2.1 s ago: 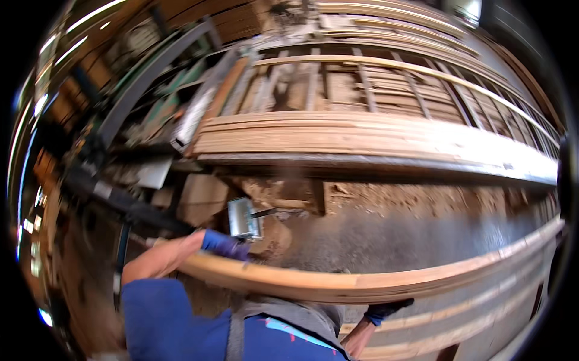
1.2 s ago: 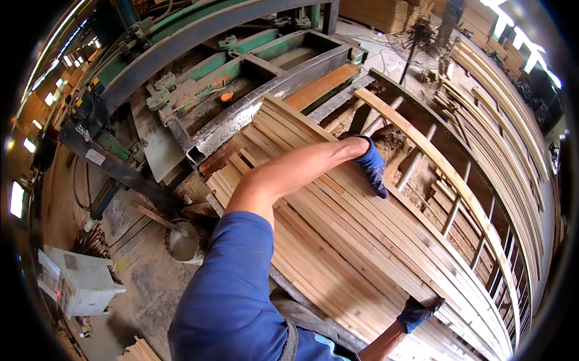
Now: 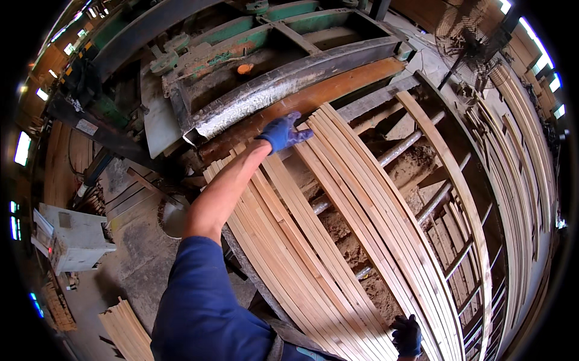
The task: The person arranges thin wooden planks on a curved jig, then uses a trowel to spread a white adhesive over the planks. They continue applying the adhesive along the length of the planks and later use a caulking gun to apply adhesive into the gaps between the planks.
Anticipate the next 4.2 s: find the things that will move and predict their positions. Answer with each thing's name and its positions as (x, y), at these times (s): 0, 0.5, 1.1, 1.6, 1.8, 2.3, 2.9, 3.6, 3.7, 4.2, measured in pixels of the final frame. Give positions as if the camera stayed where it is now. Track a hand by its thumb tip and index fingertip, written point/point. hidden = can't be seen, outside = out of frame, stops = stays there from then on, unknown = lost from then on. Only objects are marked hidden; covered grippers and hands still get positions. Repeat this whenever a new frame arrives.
bundle of thin wooden planks: (389, 226) (388, 222) (387, 230) (383, 222) (381, 223) (376, 216) (386, 232) stops
left hand: (310, 134)/(296, 115) (314, 141)/(299, 122) (316, 134)/(301, 130) (314, 132)/(301, 129) (308, 135)/(295, 133) (267, 146)/(261, 131) (268, 154)/(258, 130) (268, 133)/(269, 128) (263, 136)/(265, 129) (250, 145)/(252, 128)
right hand: (413, 316)/(399, 319) (397, 284)/(414, 271) (382, 298)/(406, 278) (383, 296)/(412, 270) (377, 299)/(406, 275) (380, 292)/(403, 268) (372, 293)/(384, 278) (362, 305)/(363, 305) (361, 305)/(361, 308) (388, 281)/(393, 280)

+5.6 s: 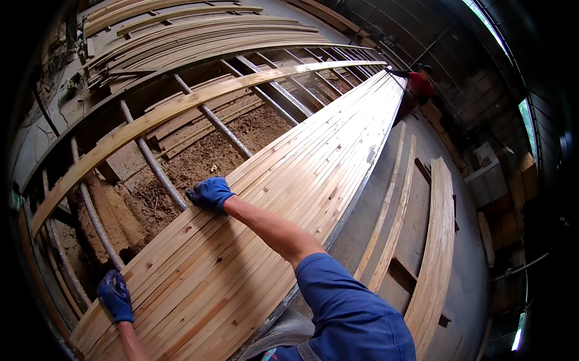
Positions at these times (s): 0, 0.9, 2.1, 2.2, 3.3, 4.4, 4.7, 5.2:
bundle of thin wooden planks: (267, 171) (257, 168) (260, 143) (260, 142) (222, 186) (161, 231) (166, 224) (187, 222)
left hand: (116, 275)/(114, 274) (142, 291)/(115, 259) (121, 252)/(123, 263) (122, 254)/(123, 264) (166, 272)/(152, 263) (163, 257)/(144, 245) (169, 260)/(149, 249) (178, 287)/(153, 274)
right hand: (190, 191)/(203, 196) (186, 207)/(199, 220) (212, 218)/(213, 199) (212, 218)/(213, 197) (223, 212)/(221, 201) (197, 254)/(191, 251) (198, 257)/(194, 255) (193, 178)/(205, 176)

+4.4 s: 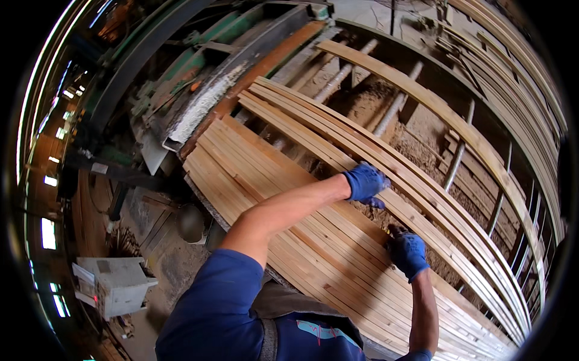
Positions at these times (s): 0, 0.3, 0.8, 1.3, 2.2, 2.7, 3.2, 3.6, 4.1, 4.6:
bundle of thin wooden planks: (403, 199) (414, 203) (417, 223) (415, 220) (392, 168) (393, 165) (376, 168) stops
teal box-shaped glue spreader with handle: hidden hidden hidden hidden (220, 238) (220, 238) (220, 238) (220, 238) (225, 237) (215, 251)
left hand: (381, 207)/(384, 182) (381, 214)/(382, 189) (366, 232)/(372, 205) (358, 210)/(351, 180) (267, 273)/(257, 255) (250, 310)/(251, 307) (236, 297)/(241, 296) (226, 309)/(232, 308) (237, 338)/(246, 339) (228, 277)/(234, 278)
right hand: (393, 242)/(394, 234) (393, 245)/(393, 240) (452, 214)/(454, 224) (448, 221)/(451, 224) (458, 224)/(460, 229) (457, 217)/(459, 217) (316, 200)/(318, 182) (272, 175)/(272, 162) (235, 243)/(238, 240) (246, 270)/(245, 262)

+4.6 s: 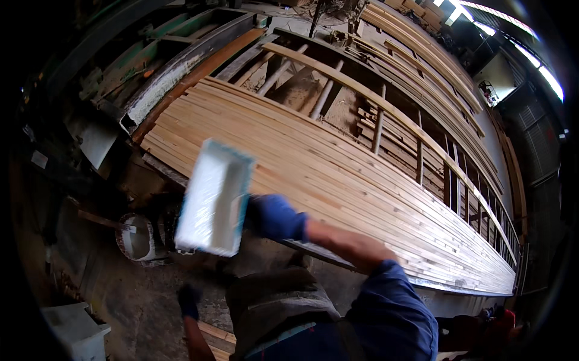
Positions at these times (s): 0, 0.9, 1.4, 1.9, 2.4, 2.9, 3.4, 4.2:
teal box-shaped glue spreader with handle: (215, 199) (286, 97) (217, 79) (389, 208) (175, 95) (283, 182) (303, 202) (178, 115)
left hand: (191, 286)/(198, 285) (214, 206)/(210, 203) (216, 207)/(205, 205) (226, 200)/(201, 182) (216, 205)/(198, 191) (226, 254)/(222, 250) (233, 268)/(233, 267) (211, 281)/(214, 279)
right hand: (250, 217)/(245, 210) (310, 112)/(310, 112) (229, 95)/(232, 98) (402, 223)/(400, 218) (189, 102)/(196, 108) (306, 200)/(309, 200) (330, 221)/(331, 219) (197, 131)/(197, 130)

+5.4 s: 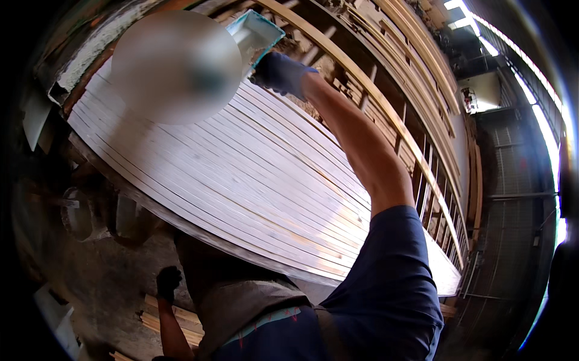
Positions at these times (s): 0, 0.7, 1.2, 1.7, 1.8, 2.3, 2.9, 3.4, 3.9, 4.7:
teal box-shaped glue spreader with handle: (249, 41) (411, 209) (436, 246) (446, 260) (448, 259) (452, 264) (457, 274) (458, 274) (460, 278) (460, 281)
left hand: (174, 269)/(178, 268) (284, 291)/(284, 292) (340, 316)/(338, 315) (356, 337)/(358, 340) (360, 335)/(363, 337) (392, 328)/(392, 327) (413, 320)/(412, 320) (417, 321)/(416, 320) (423, 315)/(422, 315) (430, 311)/(430, 311)
right hand: (255, 78)/(261, 79) (417, 221)/(415, 221) (437, 252)/(435, 250) (447, 262)/(446, 261) (448, 263)/(447, 260) (451, 268)/(450, 267) (456, 276)/(455, 273) (457, 277)/(456, 274) (461, 280)/(460, 277) (460, 283)/(460, 281)

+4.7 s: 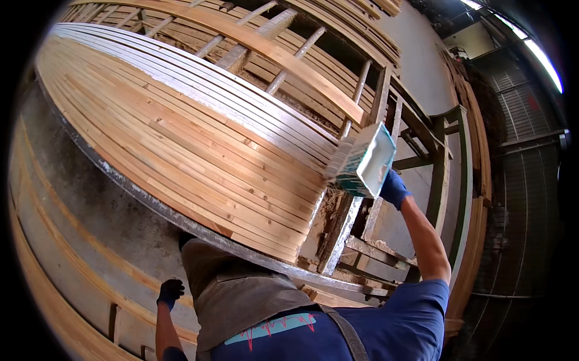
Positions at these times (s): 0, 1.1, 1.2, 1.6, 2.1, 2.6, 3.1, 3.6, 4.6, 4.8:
teal box-shaped glue spreader with handle: (366, 162) (107, 68) (115, 72) (332, 168) (375, 158) (353, 159) (319, 208) (75, 81) (349, 238) (329, 231)
left hand: (178, 283)/(180, 282) (137, 267)/(143, 264) (137, 272)/(141, 268) (171, 286)/(173, 286) (171, 289)/(173, 291) (162, 274)/(166, 274) (170, 281)/(174, 282) (143, 277)/(147, 275) (166, 284)/(169, 285) (164, 280)/(167, 283)
right hand: (372, 176)/(370, 170) (127, 73)/(130, 69) (131, 80)/(137, 75) (349, 173)/(341, 168) (381, 177)/(383, 175) (357, 176)/(358, 172) (324, 226)/(325, 221) (82, 96)/(86, 91) (354, 256)/(356, 256) (335, 245)/(336, 245)

